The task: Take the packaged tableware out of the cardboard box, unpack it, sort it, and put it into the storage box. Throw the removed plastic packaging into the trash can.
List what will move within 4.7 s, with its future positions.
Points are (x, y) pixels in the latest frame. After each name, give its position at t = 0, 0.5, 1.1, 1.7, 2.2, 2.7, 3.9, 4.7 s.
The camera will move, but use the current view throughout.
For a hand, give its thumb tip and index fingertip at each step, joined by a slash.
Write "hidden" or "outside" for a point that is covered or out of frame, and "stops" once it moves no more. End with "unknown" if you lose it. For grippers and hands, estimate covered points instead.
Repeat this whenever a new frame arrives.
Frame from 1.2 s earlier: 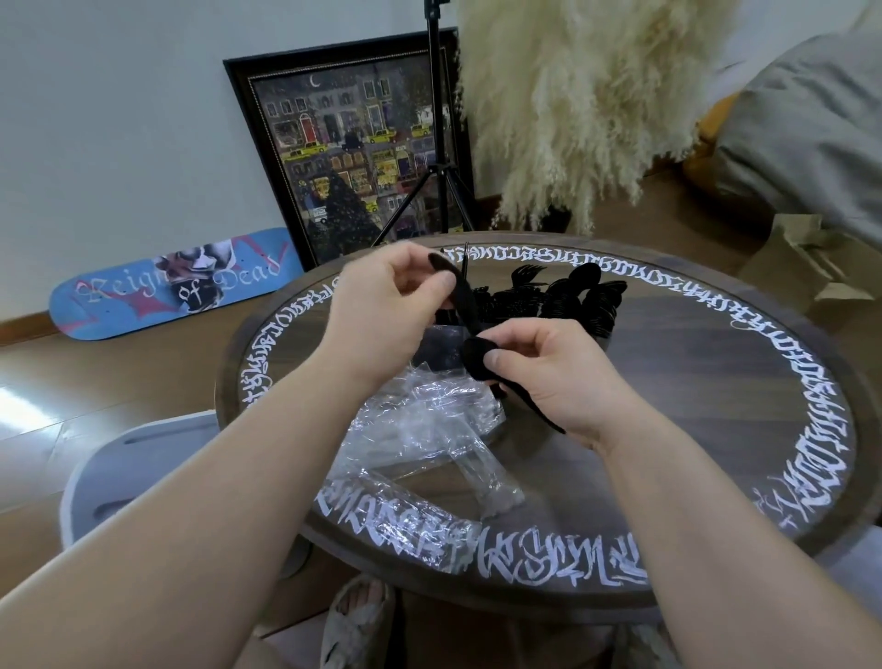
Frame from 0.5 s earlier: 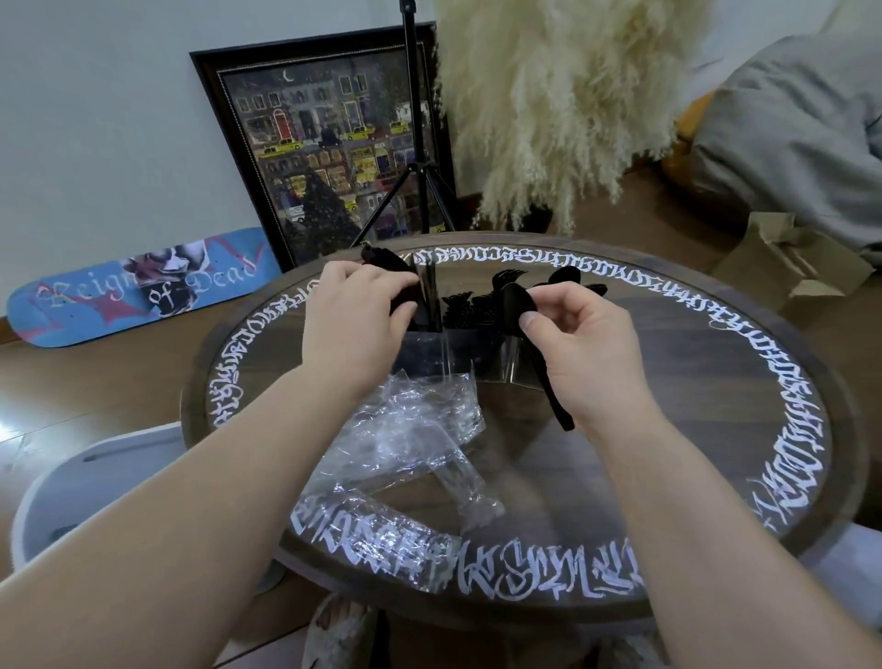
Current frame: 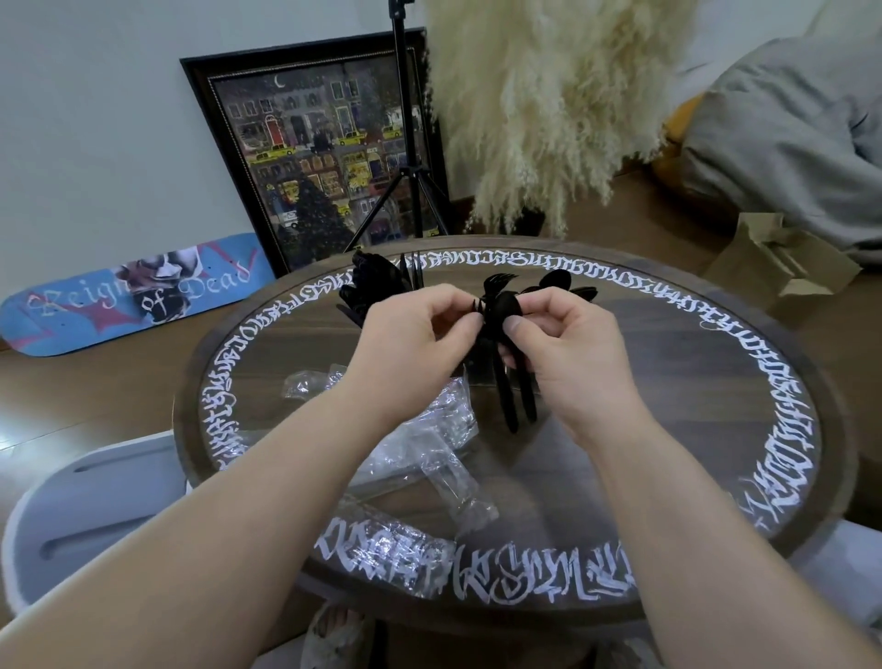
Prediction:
bunch of clear plastic wrappers: (407, 462) (407, 462) (407, 462) (407, 462) (407, 462) (407, 462) (388, 458) (382, 464)
black plastic fork: (499, 366) (451, 282) hidden hidden hidden hidden hidden hidden
black plastic spoon: (521, 359) (552, 345) (636, 255) (577, 291) hidden hidden hidden hidden
left hand: (475, 317)/(490, 315) (432, 232)/(435, 224) (480, 309)/(466, 261) (451, 329)/(439, 278) (401, 364)/(352, 339) (408, 361)/(386, 334) (382, 505)/(365, 435) (380, 518)/(323, 404)
right hand: (505, 322)/(501, 314) (559, 298)/(562, 273) (704, 221)/(711, 217) (581, 284)/(582, 263) (547, 361)/(564, 317) (521, 370)/(572, 327) (587, 403)/(576, 406) (471, 454)/(503, 381)

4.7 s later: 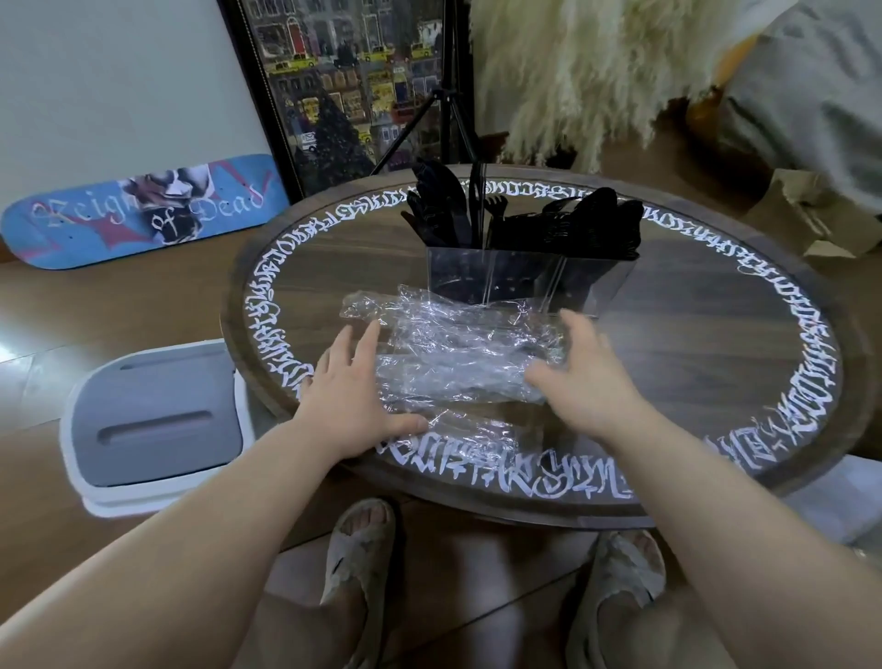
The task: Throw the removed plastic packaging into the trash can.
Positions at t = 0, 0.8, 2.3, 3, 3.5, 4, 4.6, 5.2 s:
bunch of clear plastic wrappers: (458, 359) (436, 351) (373, 328) (431, 362) (301, 342) (65, 422) (114, 461) (145, 458)
gray trash can swing lid: (156, 418) (156, 418) (156, 418) (156, 418) (156, 418) (156, 418) (167, 390) (198, 352)
left hand: (430, 421)/(373, 316) (414, 334)/(339, 272) (227, 350)/(235, 316) (433, 410)/(426, 326) (313, 369)/(270, 271) (96, 458)/(85, 412) (101, 498)/(96, 463) (93, 478)/(79, 412)
right hand: (526, 366)/(557, 302) (458, 420)/(488, 283) (431, 340)/(417, 338) (459, 378)/(452, 360) (372, 337)/(346, 323) (172, 401)/(145, 394) (199, 438)/(180, 437) (212, 449)/(204, 454)

